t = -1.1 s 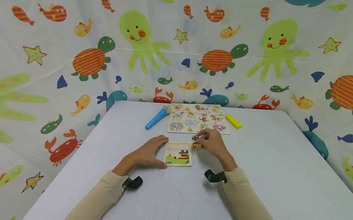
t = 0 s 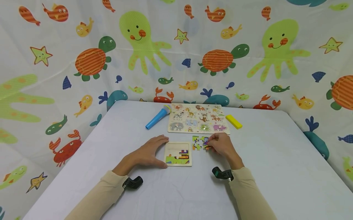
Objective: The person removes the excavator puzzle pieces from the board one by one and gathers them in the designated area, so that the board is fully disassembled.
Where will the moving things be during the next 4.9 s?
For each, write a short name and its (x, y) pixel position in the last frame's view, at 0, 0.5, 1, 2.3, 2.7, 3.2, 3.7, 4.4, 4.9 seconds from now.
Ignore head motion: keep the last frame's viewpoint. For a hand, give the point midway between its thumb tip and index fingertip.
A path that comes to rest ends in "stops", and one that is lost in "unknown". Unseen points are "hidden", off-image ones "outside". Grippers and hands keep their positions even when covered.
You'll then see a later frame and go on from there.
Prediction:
right hand: (205, 142) (205, 145) (205, 146) (204, 143) (198, 141) (184, 149) (179, 154) stops

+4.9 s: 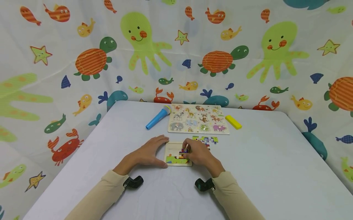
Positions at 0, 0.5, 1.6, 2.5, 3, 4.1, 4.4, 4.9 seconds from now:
purple and white edge jigsaw piece: (184, 152) (185, 151) (191, 145) (213, 142) (215, 146) stops
right hand: (180, 154) (179, 155) (183, 147) (209, 142) (214, 144) (215, 146) (215, 144) (207, 139)

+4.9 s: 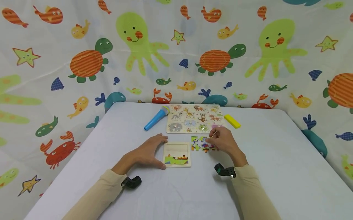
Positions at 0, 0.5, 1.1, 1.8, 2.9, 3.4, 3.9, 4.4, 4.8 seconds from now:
green and blue corner jigsaw piece: (168, 159) (168, 159) (168, 159) (168, 160) (170, 156) (180, 151) (189, 148) (195, 154) (195, 155)
right hand: (205, 139) (182, 146) (167, 160) (166, 162) (168, 156) (178, 151) (188, 149) (194, 153) (194, 155)

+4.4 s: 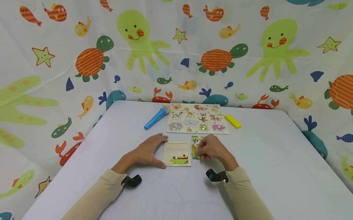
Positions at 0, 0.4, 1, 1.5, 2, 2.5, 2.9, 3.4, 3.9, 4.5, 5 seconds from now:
lime green edge jigsaw piece: (176, 161) (176, 161) (176, 161) (176, 161) (176, 161) (175, 160) (176, 160) (176, 160) (176, 160) (176, 157) (183, 155)
right hand: (194, 153) (194, 155) (194, 155) (195, 153) (183, 152) (173, 163) (173, 163) (173, 161) (173, 161) (175, 156) (182, 153)

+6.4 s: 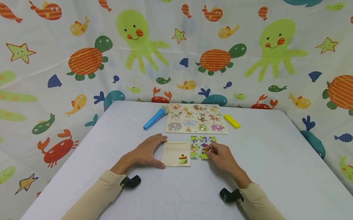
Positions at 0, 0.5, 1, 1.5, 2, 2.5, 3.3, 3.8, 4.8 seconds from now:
green and orange corner jigsaw piece: (183, 159) (183, 159) (183, 159) (183, 159) (183, 159) (183, 157) (183, 158) (183, 158) (192, 150)
right hand: (204, 154) (206, 154) (206, 153) (200, 152) (187, 154) (178, 159) (178, 161) (178, 161) (185, 151)

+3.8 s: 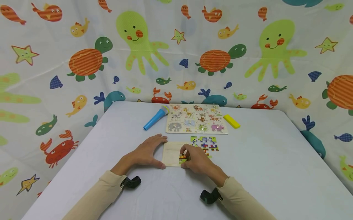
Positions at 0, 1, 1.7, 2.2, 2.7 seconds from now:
green and orange corner jigsaw piece: (183, 158) (191, 151) (208, 151) (216, 155) (216, 155)
right hand: (178, 161) (185, 151) (203, 151) (213, 152) (213, 153)

